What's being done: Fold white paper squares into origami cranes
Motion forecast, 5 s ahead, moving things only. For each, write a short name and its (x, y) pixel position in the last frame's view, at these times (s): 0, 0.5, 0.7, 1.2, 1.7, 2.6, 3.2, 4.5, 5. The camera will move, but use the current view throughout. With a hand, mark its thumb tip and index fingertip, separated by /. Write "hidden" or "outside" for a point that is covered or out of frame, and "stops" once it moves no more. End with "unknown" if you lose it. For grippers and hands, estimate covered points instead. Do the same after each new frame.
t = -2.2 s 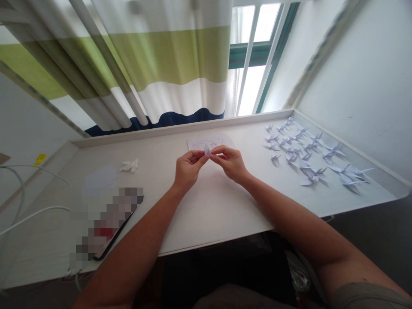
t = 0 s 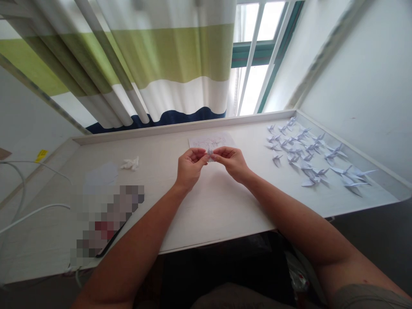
small white origami crane: (210, 154) (211, 157) (211, 156) (210, 157) (211, 160) (212, 160) (212, 161) (208, 164) (209, 160)
left hand: (212, 154)/(205, 152) (214, 159)/(206, 155) (214, 157)/(208, 153) (217, 160)/(212, 161) (218, 162)/(213, 163) (221, 164)/(215, 165) (219, 164)/(215, 167) (211, 159)/(213, 161) (213, 160)/(211, 160)
right hand: (211, 156)/(212, 154) (212, 155)/(214, 158) (212, 154)/(214, 156) (213, 156)/(207, 152) (213, 158)/(210, 161) (214, 157)/(210, 158) (212, 161)/(211, 156) (209, 165)/(208, 170) (211, 164)/(209, 163)

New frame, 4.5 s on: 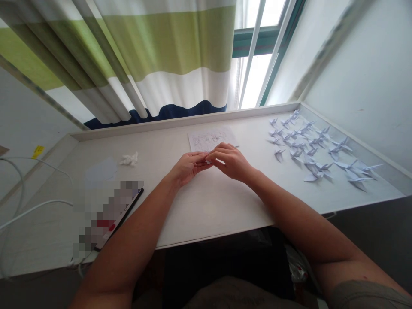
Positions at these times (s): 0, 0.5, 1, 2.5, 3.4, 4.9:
small white origami crane: (208, 160) (208, 156) (210, 155) (209, 151) (205, 152) (204, 153)
left hand: (210, 154)/(212, 156) (212, 155)/(210, 155) (212, 154)/(210, 154) (213, 153)/(205, 146) (212, 151)/(212, 151) (208, 145)/(209, 151)
right hand: (208, 160)/(207, 165) (210, 160)/(209, 159) (212, 159)/(210, 162) (208, 153)/(210, 154) (208, 150)/(208, 152) (203, 159)/(203, 160)

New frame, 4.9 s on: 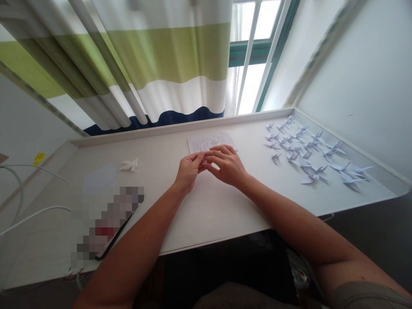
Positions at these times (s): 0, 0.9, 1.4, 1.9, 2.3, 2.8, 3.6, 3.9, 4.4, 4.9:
left hand: (208, 151)/(209, 156) (210, 153)/(209, 160) (210, 157)/(207, 163) (210, 157)/(207, 162) (211, 158)/(209, 163) (214, 157)/(212, 161) (217, 159)/(213, 164) (216, 159)/(214, 162) (212, 158)/(214, 158) (211, 158)/(214, 153)
right hand: (203, 164)/(203, 165) (209, 154)/(212, 161) (209, 157)/(212, 163) (208, 155)/(209, 158) (208, 158)/(209, 159) (208, 159)/(209, 160) (210, 157)/(213, 161) (212, 154)/(213, 160) (210, 155)/(215, 157) (208, 154)/(212, 157)

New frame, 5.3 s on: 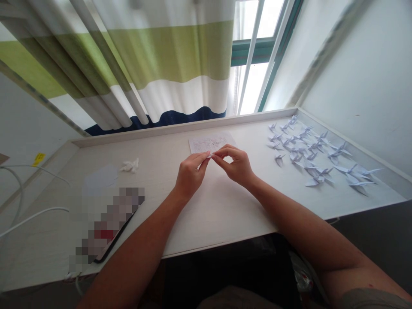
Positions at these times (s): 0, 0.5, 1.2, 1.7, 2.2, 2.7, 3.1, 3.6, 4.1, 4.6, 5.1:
small white origami crane: (211, 154) (212, 155) (213, 155) (213, 156) (211, 156) (217, 160) (221, 168) (221, 172) (220, 171) (209, 160) (214, 162)
left hand: (210, 159)/(214, 153) (211, 159)/(214, 154) (210, 159)/(214, 154) (212, 159)/(214, 155) (211, 158)/(214, 153) (220, 164)/(220, 163) (224, 171)/(224, 173) (224, 177)/(223, 179) (223, 173)/(221, 177) (212, 154)/(211, 154) (212, 158)/(209, 155)
right hand: (211, 156)/(213, 159) (211, 156)/(213, 157) (213, 157)/(215, 157) (214, 156)/(216, 159) (213, 156)/(212, 160) (219, 158)/(214, 159) (220, 170)/(223, 170) (220, 175)/(223, 173) (219, 174)/(221, 171) (214, 161)/(214, 158) (210, 163)/(217, 167)

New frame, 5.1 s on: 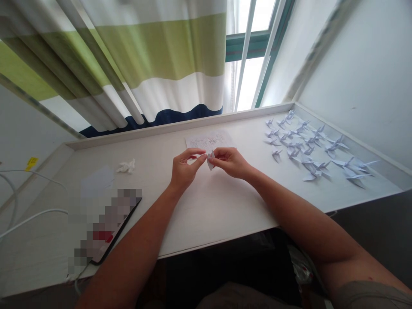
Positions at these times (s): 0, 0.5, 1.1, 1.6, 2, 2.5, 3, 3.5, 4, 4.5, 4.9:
left hand: (208, 156)/(206, 153) (211, 158)/(208, 158) (201, 150)/(204, 152) (209, 155)/(207, 158) (209, 156)/(208, 161) (207, 157)/(207, 161) (209, 157)/(207, 159) (206, 155)/(205, 157) (207, 155)/(207, 158) (202, 153)/(201, 156) (206, 157)/(205, 160)
right hand: (206, 162)/(214, 165) (206, 164)/(214, 168) (208, 160)/(214, 164) (208, 161)/(214, 165) (208, 160)/(214, 165) (209, 161)/(214, 166) (208, 161)/(214, 166) (208, 160)/(214, 165) (207, 163)/(214, 166) (210, 162)/(209, 156) (207, 163)/(209, 160)

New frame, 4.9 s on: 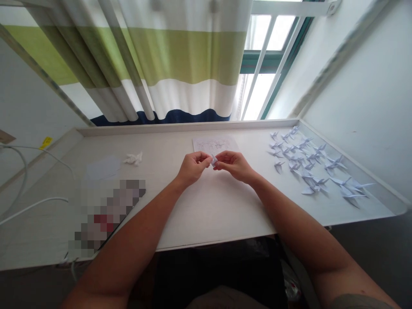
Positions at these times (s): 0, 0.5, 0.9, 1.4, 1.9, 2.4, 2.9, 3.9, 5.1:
small white origami crane: (214, 160) (221, 160) (263, 149) (269, 132) (267, 139) stops
white paper square: (104, 169) (104, 169) (104, 169) (104, 169) (104, 169) (104, 169) (104, 169) (91, 168) (220, 162)
left hand: (213, 159)/(212, 162) (220, 157)/(217, 161) (267, 145)/(260, 148) (268, 130)/(268, 133) (266, 131)/(263, 129) (165, 176)/(169, 170) (123, 200)/(119, 191) (83, 175)/(79, 159) (208, 158)/(213, 159)
right hand: (214, 164)/(215, 162) (222, 155)/(222, 157) (265, 145)/(264, 146) (271, 130)/(271, 131) (277, 128)/(270, 126) (180, 171)/(176, 176) (141, 171)/(136, 171) (99, 164)/(101, 166) (229, 152)/(227, 157)

